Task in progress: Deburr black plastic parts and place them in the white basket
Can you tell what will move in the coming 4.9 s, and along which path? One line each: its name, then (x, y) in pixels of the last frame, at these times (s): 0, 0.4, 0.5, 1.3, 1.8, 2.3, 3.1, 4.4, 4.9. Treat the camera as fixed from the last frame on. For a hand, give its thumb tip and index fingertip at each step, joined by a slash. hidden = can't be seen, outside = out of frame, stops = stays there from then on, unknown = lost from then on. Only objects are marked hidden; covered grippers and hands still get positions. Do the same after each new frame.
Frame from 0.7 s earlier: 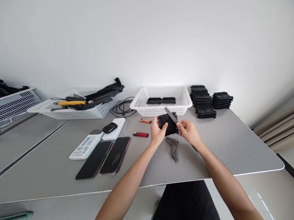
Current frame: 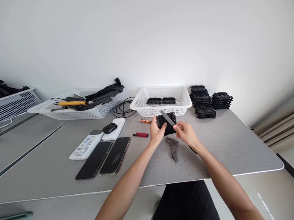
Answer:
black plastic part: (167, 123) (167, 124) (168, 124) (167, 123) (173, 127) (168, 124) (171, 122) (173, 125) (172, 124)
metal file with black and yellow handle: (178, 131) (178, 131) (179, 131) (185, 125) (188, 123) (188, 124) (190, 124) (186, 128) (188, 126)
left hand: (167, 123)/(162, 120) (167, 123)/(162, 120) (167, 123)/(162, 120) (166, 122)/(160, 116) (172, 129)/(175, 123) (166, 123)/(161, 117) (167, 121)/(160, 116) (171, 126)/(167, 119) (169, 124)/(164, 118)
right hand: (174, 126)/(177, 131) (174, 126)/(176, 131) (174, 126)/(176, 131) (181, 120)/(184, 126) (180, 120)/(186, 125) (178, 123)/(185, 126) (182, 119)/(183, 122) (177, 124)/(184, 129) (181, 121)/(188, 127)

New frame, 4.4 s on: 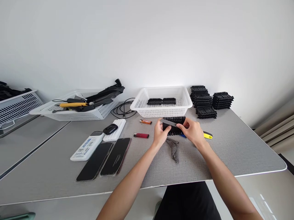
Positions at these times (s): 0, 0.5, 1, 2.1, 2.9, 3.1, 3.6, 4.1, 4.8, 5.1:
metal file with black and yellow handle: (187, 128) (189, 126) (187, 127) (190, 126) (191, 125) (196, 123) (194, 123) (193, 123) (191, 122) (190, 123)
right hand: (178, 124)/(185, 129) (182, 122)/(189, 127) (181, 122)/(188, 128) (183, 121)/(190, 127) (185, 119)/(193, 126) (188, 117)/(196, 124) (188, 117)/(194, 123) (181, 121)/(188, 120) (182, 124)/(185, 125) (182, 124)/(185, 125)

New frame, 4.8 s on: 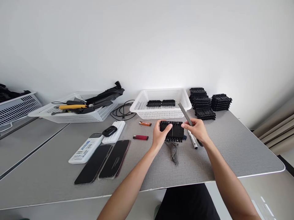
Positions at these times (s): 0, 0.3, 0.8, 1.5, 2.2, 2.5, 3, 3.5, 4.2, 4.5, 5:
black plastic part: (173, 131) (172, 132) (172, 124) (176, 130) (174, 129) (172, 128) stops
metal file with black and yellow handle: (191, 124) (190, 124) (189, 126) (194, 122) (191, 123) (188, 128) (182, 134) (184, 133) (185, 133) (182, 133) (182, 134)
left hand: (171, 125)/(166, 122) (170, 124)/(166, 120) (163, 121)/(161, 121) (174, 128)/(174, 122) (174, 128)/(169, 121) (172, 127)/(167, 120) (171, 127)/(168, 121) stops
right hand: (181, 125)/(184, 127) (181, 126)/(184, 127) (182, 125)/(182, 121) (185, 122)/(184, 117) (188, 117)/(186, 121) (184, 121)/(184, 129) (175, 128)/(178, 135) (178, 126)/(180, 133) (178, 126)/(181, 133) (176, 128)/(179, 135) (176, 128)/(179, 136)

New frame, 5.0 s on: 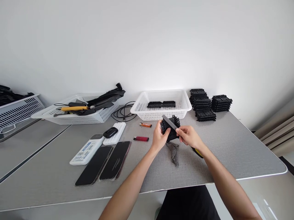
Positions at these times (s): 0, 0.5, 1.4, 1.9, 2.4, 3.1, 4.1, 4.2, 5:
black plastic part: (170, 128) (169, 128) (171, 124) (173, 125) (171, 122) stops
metal file with black and yellow handle: (182, 135) (185, 133) (191, 131) (192, 130) (203, 122) (190, 131) stops
right hand: (176, 129)/(179, 137) (179, 126)/(181, 134) (180, 126)/(182, 126) (184, 123)/(186, 127) (199, 116)/(200, 124) (179, 128)/(186, 134) (178, 127)/(189, 133) stops

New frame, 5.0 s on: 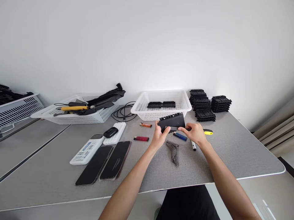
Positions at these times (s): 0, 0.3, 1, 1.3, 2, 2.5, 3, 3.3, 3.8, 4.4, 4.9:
black plastic part: (171, 122) (169, 123) (166, 124) (166, 124) (169, 126) (174, 124) (176, 120) (175, 122) (172, 131) (168, 129) (167, 131)
metal file with black and yellow handle: (189, 130) (194, 127) (196, 127) (196, 127) (192, 125) (191, 127) (188, 127) (186, 130) (186, 133) (188, 131) (189, 132)
left hand: (170, 127)/(164, 122) (167, 125)/(162, 122) (166, 125)/(160, 120) (165, 125)/(159, 120) (168, 126)/(163, 121) (168, 127)/(165, 124) (178, 133)/(176, 128) (180, 134)/(180, 130) (174, 131)/(162, 119) (167, 131)/(158, 127) (167, 132)/(158, 129)
right hand: (179, 127)/(189, 133) (183, 125)/(194, 131) (185, 125)/(196, 130) (185, 125)/(196, 130) (182, 125)/(189, 128) (182, 125)/(188, 129) (179, 128)/(179, 121) (178, 131)/(176, 121) (181, 137)/(174, 133) (180, 126)/(187, 133) (177, 129)/(187, 134)

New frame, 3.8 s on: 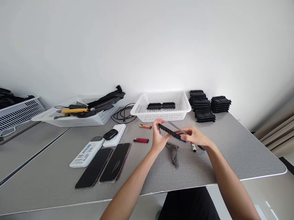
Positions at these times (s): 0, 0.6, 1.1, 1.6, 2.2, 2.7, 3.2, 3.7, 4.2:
black plastic part: (172, 133) (168, 131) (167, 132) (166, 131) (163, 129) (164, 130) (166, 131) (168, 132) (172, 134)
metal file with black and yellow handle: (186, 134) (188, 132) (188, 133) (189, 133) (192, 130) (191, 131) (188, 133) (191, 130) (186, 132)
left hand: (174, 132)/(162, 121) (167, 132)/(158, 129) (167, 133)/(158, 130) (165, 132)/(156, 129) (163, 131)/(153, 128) (164, 131)/(155, 129) (165, 132)/(157, 129) (167, 133)/(159, 131) (171, 134)/(165, 134)
right hand: (181, 138)/(174, 134) (180, 127)/(186, 134) (176, 130)/(186, 136) (178, 129)/(188, 135) (181, 128)/(190, 133) (180, 128)/(189, 133) (178, 129)/(187, 134) (179, 130)/(187, 132) (174, 132)/(184, 135)

